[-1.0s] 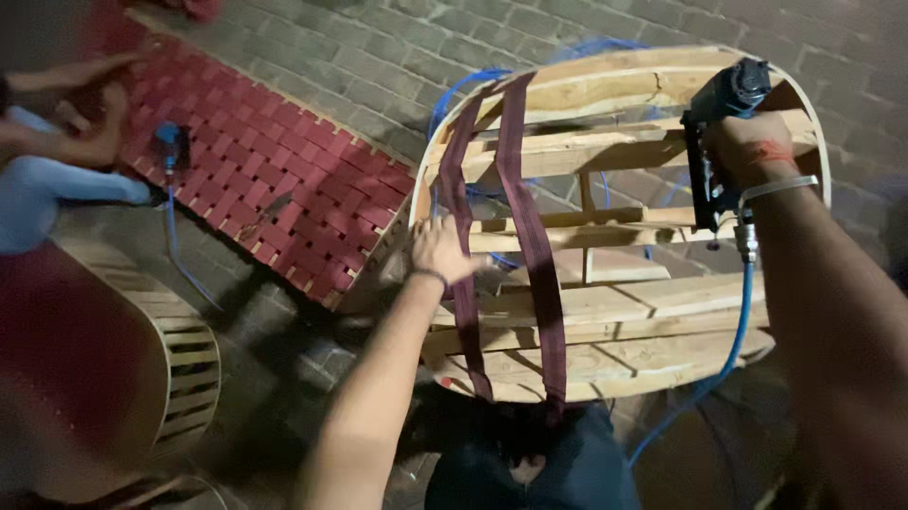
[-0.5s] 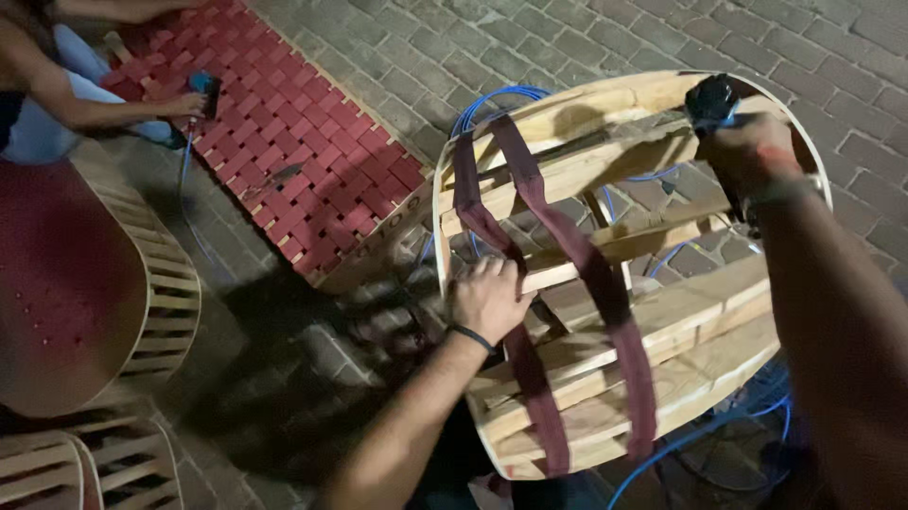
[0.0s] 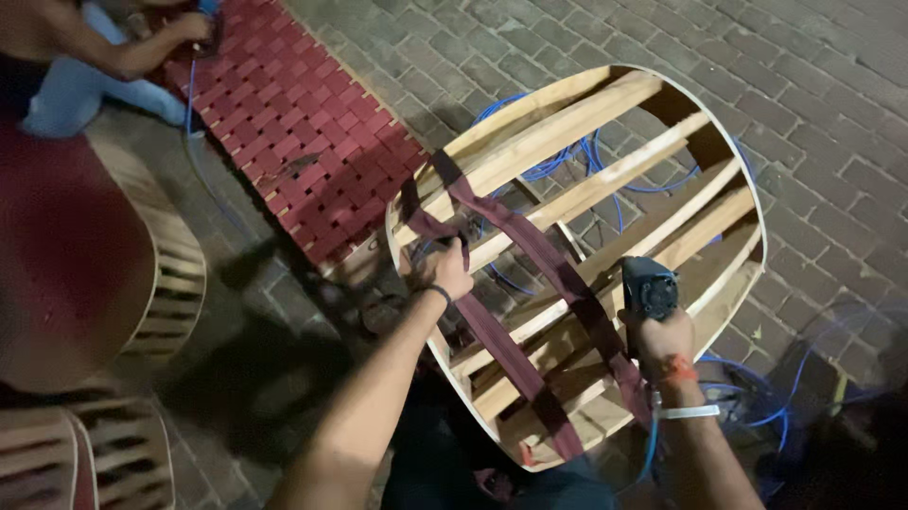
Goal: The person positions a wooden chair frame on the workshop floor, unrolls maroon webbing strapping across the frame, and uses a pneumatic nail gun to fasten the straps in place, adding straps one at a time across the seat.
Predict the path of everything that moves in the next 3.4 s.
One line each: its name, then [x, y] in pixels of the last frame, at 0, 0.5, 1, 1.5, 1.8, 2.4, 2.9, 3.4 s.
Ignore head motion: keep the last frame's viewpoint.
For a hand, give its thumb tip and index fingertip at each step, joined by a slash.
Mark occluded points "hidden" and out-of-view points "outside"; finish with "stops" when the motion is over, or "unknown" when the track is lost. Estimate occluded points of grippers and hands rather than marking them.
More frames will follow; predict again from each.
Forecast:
oval slatted wooden chair frame: [579, 262] [522, 246] [497, 229] stops
blue and black pneumatic nail gun: [648, 305] [554, 296] [513, 310] [468, 317] [411, 298] [419, 295] [474, 385] [460, 389]
long maroon webbing strap: [468, 305] [392, 279] [349, 285] [354, 289] [351, 288] [384, 282] [404, 268] [399, 277]
left hand: [462, 273]/[459, 245] [398, 243]/[400, 220] [342, 230]/[351, 225] [353, 271]/[368, 276] [363, 294]/[379, 302] [440, 366]/[451, 374] [458, 355]/[465, 344] [454, 364]/[450, 354]
right hand: [632, 316]/[635, 317] [542, 306]/[546, 307] [499, 316]/[511, 322] [455, 313]/[459, 306] [394, 309]/[400, 307] [405, 301]/[408, 299] [481, 410]/[488, 382] [471, 419]/[473, 385]

